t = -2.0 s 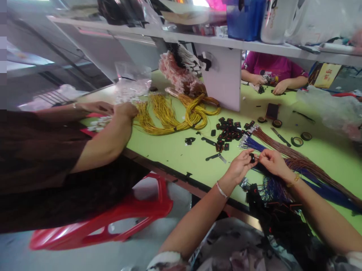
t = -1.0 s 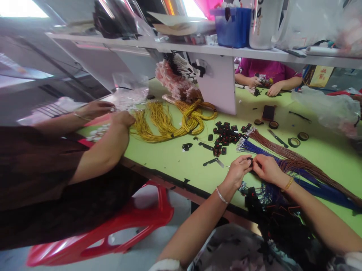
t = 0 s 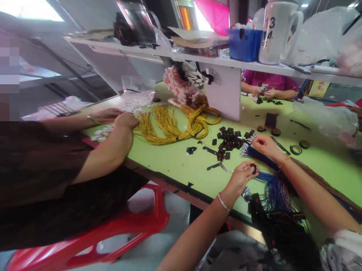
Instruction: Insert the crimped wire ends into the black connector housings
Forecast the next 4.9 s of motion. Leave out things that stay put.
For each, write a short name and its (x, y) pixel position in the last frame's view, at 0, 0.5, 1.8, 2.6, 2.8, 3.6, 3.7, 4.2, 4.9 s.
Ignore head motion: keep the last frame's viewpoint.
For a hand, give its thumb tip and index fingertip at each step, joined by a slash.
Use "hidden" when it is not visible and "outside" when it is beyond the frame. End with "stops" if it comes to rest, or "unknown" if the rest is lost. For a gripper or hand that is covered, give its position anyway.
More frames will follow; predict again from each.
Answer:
black connector housing: hidden hidden hidden hidden (228, 153) (249, 164) (249, 164) (249, 165) (246, 164)
brown crimped wire: (251, 143) (259, 167) hidden hidden hidden hidden hidden hidden hidden
left hand: (256, 168)/(254, 164) (255, 167)/(254, 164) (298, 229)/(312, 226) (221, 156)/(224, 155) (227, 154)/(228, 150) (248, 163)/(250, 159) (249, 163)/(251, 159) (252, 165)/(250, 160) (248, 163)/(247, 160)
right hand: (254, 144)/(255, 147) (262, 169)/(264, 172) (260, 167)/(262, 171) (257, 169)/(258, 173) (253, 167)/(254, 169) (257, 166)/(258, 170) (257, 166)/(258, 171) (254, 167)/(255, 173) (258, 150)/(259, 153)

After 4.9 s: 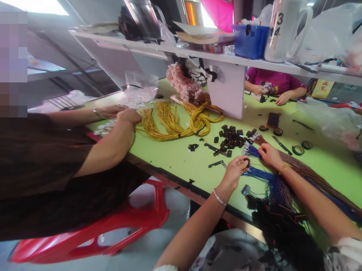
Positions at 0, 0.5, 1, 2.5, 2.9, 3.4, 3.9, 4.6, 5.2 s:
dark blue crimped wire: hidden hidden (250, 146) (255, 163) (255, 164) (262, 166) (262, 166) hidden hidden
right hand: (260, 149)/(261, 152) (263, 149)/(264, 151) (253, 148)/(253, 150) (256, 165)/(259, 171) (257, 164)/(258, 168) (265, 145)/(266, 146) (267, 141)/(267, 143) (272, 139)/(272, 141) (271, 134)/(273, 133)

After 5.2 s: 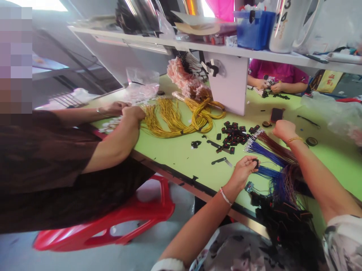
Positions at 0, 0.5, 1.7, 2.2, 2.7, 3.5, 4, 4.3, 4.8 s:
black connector housing: hidden hidden hidden hidden hidden hidden hidden (244, 156) (251, 162)
brown crimped wire: (272, 131) (261, 147) (260, 162) (260, 164) hidden hidden hidden hidden hidden
left hand: (258, 162)/(256, 160) (257, 161)/(256, 157) (257, 161)/(256, 159) (256, 161)/(255, 159) (259, 163)/(257, 162) (306, 223)/(315, 222) (230, 153)/(233, 155) (245, 154)/(243, 152) (252, 159)/(253, 156)
right hand: (275, 130)/(277, 129) (262, 149)/(264, 148) (263, 165)/(264, 169) (263, 166)/(264, 169) (261, 167)/(262, 171) (260, 169)/(260, 170) (263, 164)/(262, 166) (258, 164)/(259, 166) (260, 165)/(263, 169)

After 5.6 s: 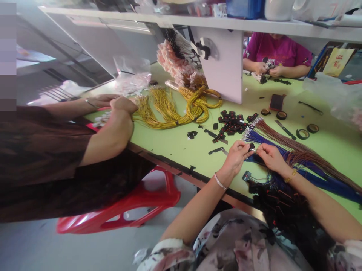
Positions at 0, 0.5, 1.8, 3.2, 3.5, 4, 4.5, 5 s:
black connector housing: (252, 146) (250, 150) (250, 155) (252, 153) stops
dark blue crimped wire: hidden hidden (251, 137) (256, 153) (258, 153) (261, 153) (264, 153) hidden
brown crimped wire: hidden hidden hidden hidden hidden hidden (260, 128) (256, 140)
left hand: (251, 144)/(247, 145) (251, 147)/(251, 146) (254, 152)/(249, 151) (252, 150)/(251, 148) (255, 152)/(251, 151) (256, 150)/(252, 149) (255, 150)/(252, 150) (253, 149)/(250, 148)
right hand: (258, 151)/(261, 157) (258, 153)/(262, 158) (255, 140)/(255, 141) (260, 155)/(260, 157) (258, 156)/(257, 158) (260, 135)/(260, 138) (263, 128)/(263, 129) (259, 141)/(260, 144)

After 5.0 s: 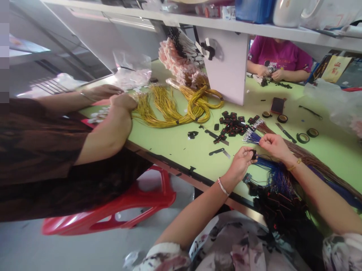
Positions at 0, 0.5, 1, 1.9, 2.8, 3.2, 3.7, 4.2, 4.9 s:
black connector housing: hidden hidden hidden hidden (243, 147) (248, 151) (249, 151) (249, 155) (251, 151)
brown crimped wire: (258, 143) (259, 154) hidden hidden hidden hidden hidden hidden hidden
teal crimped wire: hidden hidden hidden hidden (250, 149) (253, 154) (253, 154) (257, 153) (262, 152)
left hand: (255, 152)/(252, 151) (255, 152)/(252, 151) (258, 154)/(253, 154) (307, 219)/(306, 204) (244, 150)/(244, 142) (248, 150)/(248, 146) (249, 151)/(249, 147) (251, 153)/(248, 150) (252, 150)/(251, 145)
right hand: (260, 143)/(262, 146) (262, 156)/(263, 158) (261, 156)/(262, 160) (259, 162)/(259, 163) (253, 149)/(254, 153) (257, 155)/(258, 157) (257, 155)/(258, 158) (255, 156)/(256, 160) (266, 140)/(266, 141)

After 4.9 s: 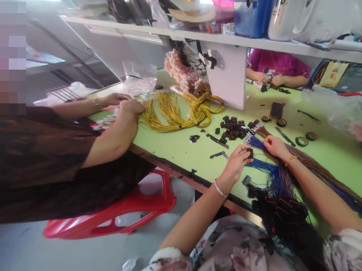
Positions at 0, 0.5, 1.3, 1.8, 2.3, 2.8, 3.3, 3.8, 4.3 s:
dark blue crimped wire: hidden (264, 140) (254, 154) hidden hidden hidden hidden hidden hidden
brown crimped wire: hidden hidden hidden hidden hidden (255, 132) (257, 151) (256, 155) hidden
right hand: (265, 143)/(265, 145) (267, 139)/(268, 141) (256, 157)/(258, 158) (255, 159)/(256, 162) (256, 155)/(256, 157) (257, 132)/(258, 134) (260, 152)/(262, 155) (260, 158)/(260, 160) (257, 159)/(257, 162)

